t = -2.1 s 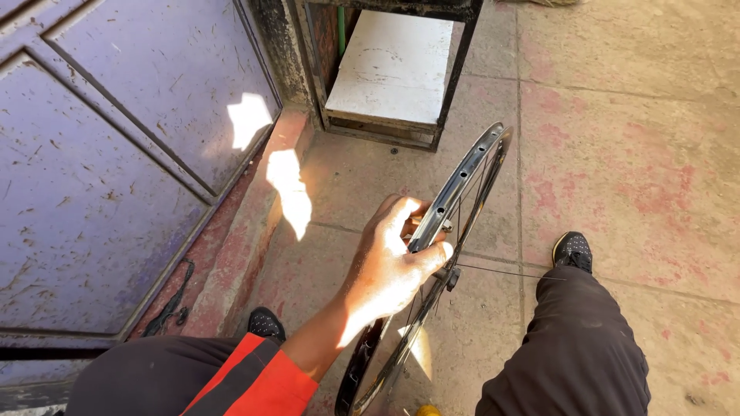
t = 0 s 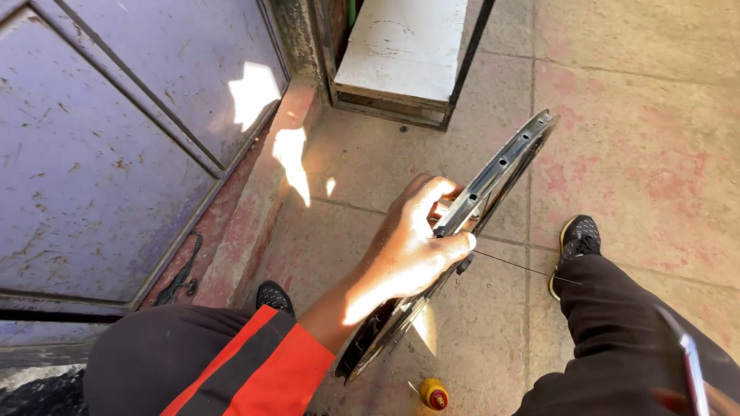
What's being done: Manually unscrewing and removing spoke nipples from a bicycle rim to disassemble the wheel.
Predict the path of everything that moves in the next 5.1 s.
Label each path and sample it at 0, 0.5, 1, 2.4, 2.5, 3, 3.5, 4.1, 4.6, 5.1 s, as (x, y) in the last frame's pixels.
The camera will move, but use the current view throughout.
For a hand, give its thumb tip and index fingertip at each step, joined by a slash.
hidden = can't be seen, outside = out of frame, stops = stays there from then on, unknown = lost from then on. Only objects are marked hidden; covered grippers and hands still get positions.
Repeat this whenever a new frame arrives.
bicycle wheel with black rim: (449, 245) (444, 248) (450, 245) (474, 235) (475, 234) (480, 239) (491, 243) (478, 238) (476, 238) (489, 242)
left hand: (467, 239)/(466, 203) (463, 239)/(459, 201) (469, 233)/(465, 194) (488, 232)/(486, 210) (493, 234)/(494, 212) (502, 251)/(493, 199) (511, 254)/(506, 218) (492, 240)/(488, 209) (488, 240)/(483, 199) (507, 255)/(509, 213)

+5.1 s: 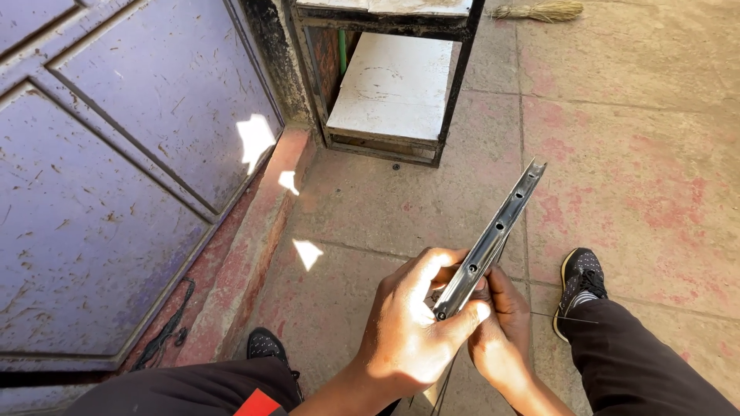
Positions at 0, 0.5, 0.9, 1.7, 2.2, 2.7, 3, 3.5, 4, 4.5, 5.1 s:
bicycle wheel with black rim: (462, 291) (455, 296) (460, 306) (510, 341) (445, 294) (458, 273) (453, 278) (435, 274) (433, 276) (444, 279) (449, 280)
round silver spoke wrench: hidden hidden hidden hidden hidden (475, 266) (460, 281) (470, 269) (472, 280) (482, 287) (478, 280)
left hand: (476, 308)/(477, 263) (474, 308)/(469, 270) (344, 254)/(344, 255) (313, 342)/(306, 338) (394, 194)/(404, 207) (475, 283)/(471, 270) (465, 287)/(458, 277) (415, 262)/(420, 207) (415, 270)/(422, 209) (430, 268)/(436, 210) (437, 271)/(445, 215)
right hand: (474, 281)/(458, 273) (458, 290)/(443, 265) (474, 296)/(469, 277) (540, 348)/(532, 363) (455, 274)/(440, 259) (461, 269)/(457, 262) (463, 277)/(466, 268) (474, 277)/(464, 252) (469, 301)/(471, 259) (487, 294)/(475, 286) (484, 292)/(467, 258)

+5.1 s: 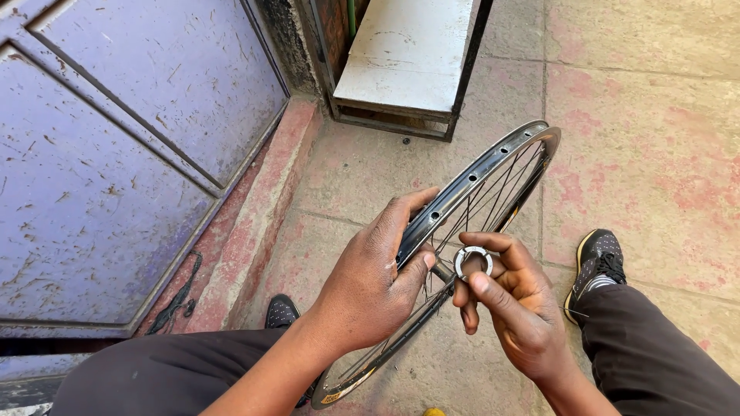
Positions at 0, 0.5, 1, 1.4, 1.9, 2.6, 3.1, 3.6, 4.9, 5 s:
bicycle wheel with black rim: (438, 263) (438, 265) (438, 265) (437, 264) (432, 262) (463, 271) (456, 274) stops
round silver spoke wrench: (473, 263) (471, 264) (468, 271) (460, 272) (444, 283) (456, 263) (464, 251) (454, 246) (473, 258) (473, 254)
left hand: (426, 254)/(437, 193) (427, 258)/(440, 196) (426, 260)/(440, 196) (442, 272)/(445, 198) (426, 279)/(438, 198) (462, 294)/(477, 226) (451, 278)/(460, 216) (444, 270)/(449, 214) (469, 284)/(478, 230) (470, 280)/(477, 231)
right hand: (478, 277)/(463, 239) (459, 290)/(464, 242) (452, 296)/(466, 250) (453, 298)/(450, 251) (441, 309)/(455, 271) (483, 257)/(474, 249) (466, 260)/(450, 251) (462, 254)/(443, 240) (484, 248)/(473, 259) (487, 254)/(454, 262)

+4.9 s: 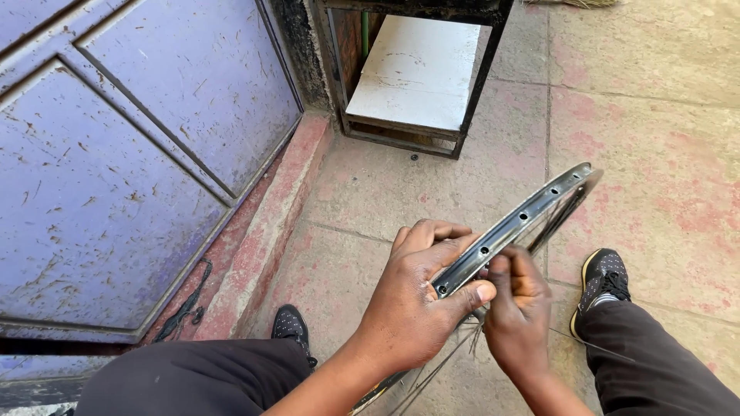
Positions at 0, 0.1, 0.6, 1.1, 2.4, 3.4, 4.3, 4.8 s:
bicycle wheel with black rim: (472, 287) (469, 287) (466, 286) (472, 288) (491, 288) (469, 282) (465, 285) (453, 282)
round silver spoke wrench: (486, 269) (486, 265) (480, 259) (490, 263) hidden (483, 258) (474, 250) (463, 245)
left hand: (486, 292)/(494, 241) (487, 288)/(493, 242) (488, 279)/(479, 235) (492, 286)/(494, 233) (510, 296)/(503, 243) (485, 274)/(475, 228) (482, 273)/(474, 226) (467, 259)/(464, 218)
right hand: (497, 260)/(485, 271) (501, 265)/(466, 273) (486, 271)/(479, 256) (502, 262)/(486, 284) (502, 261)/(511, 253) (480, 262)/(474, 253) (489, 251)/(468, 254) (473, 261)/(462, 237)

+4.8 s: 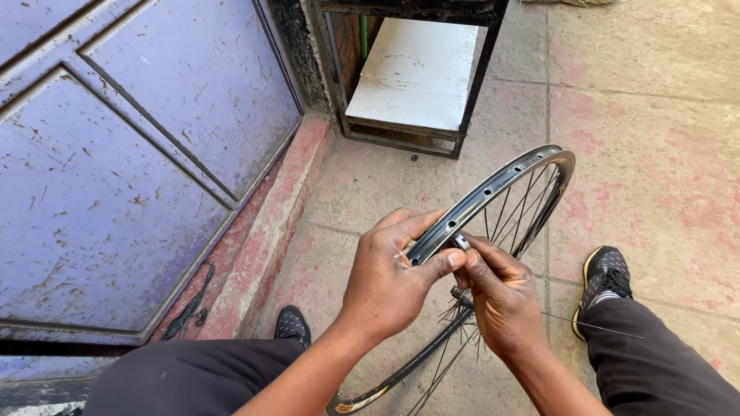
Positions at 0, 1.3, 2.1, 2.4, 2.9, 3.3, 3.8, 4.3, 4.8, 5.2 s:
bicycle wheel with black rim: (451, 280) (454, 278) (462, 279) (463, 280) (467, 281) (459, 271) (475, 266) (490, 251) (500, 251) (521, 254)
round silver spoke wrench: (460, 243) (459, 243) (473, 251) (473, 251) (478, 245) (458, 238) (477, 228) (487, 212) (518, 207) (527, 175)
left hand: (463, 256)/(460, 216) (464, 259)/(457, 220) (474, 272)/(464, 226) (480, 271)/(472, 228) (477, 270)/(474, 223) (480, 289)/(479, 281) (503, 303)/(503, 332) (486, 259)/(481, 246) (510, 236)/(520, 271) (498, 238)/(511, 268)
right hand: (470, 258)/(459, 235) (451, 258)/(462, 234) (482, 250)/(473, 259) (486, 243)/(471, 261) (476, 248)/(463, 253) (455, 242)/(450, 253) (481, 225)/(470, 249) (490, 214)/(474, 227) (522, 212)/(508, 202) (546, 209)/(535, 192)

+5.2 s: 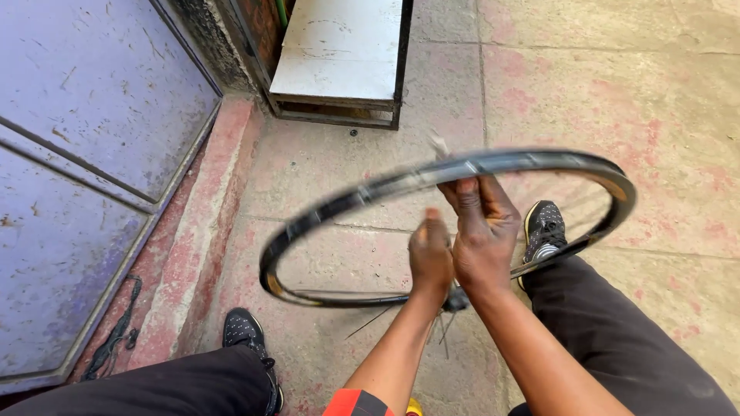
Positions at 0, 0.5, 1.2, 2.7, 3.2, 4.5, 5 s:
bicycle wheel with black rim: (446, 229) (445, 283) (419, 261) (443, 160) (408, 133) (461, 233) (456, 231)
round silver spoke wrench: (438, 144) (268, 109) (268, 109) (268, 109) (268, 109) (268, 109) hidden
left hand: (427, 213)/(443, 242) (432, 254)/(434, 264) (443, 244)/(445, 235) (445, 179)/(430, 162) (411, 151)/(400, 124) (485, 178)/(510, 149) (421, 341)/(431, 319)
right hand: (460, 180)/(448, 162) (418, 206)/(404, 203) (409, 282)/(418, 193) (528, 185)/(482, 199) (497, 188)/(481, 202) (494, 216)/(505, 169) (507, 205)/(498, 172)

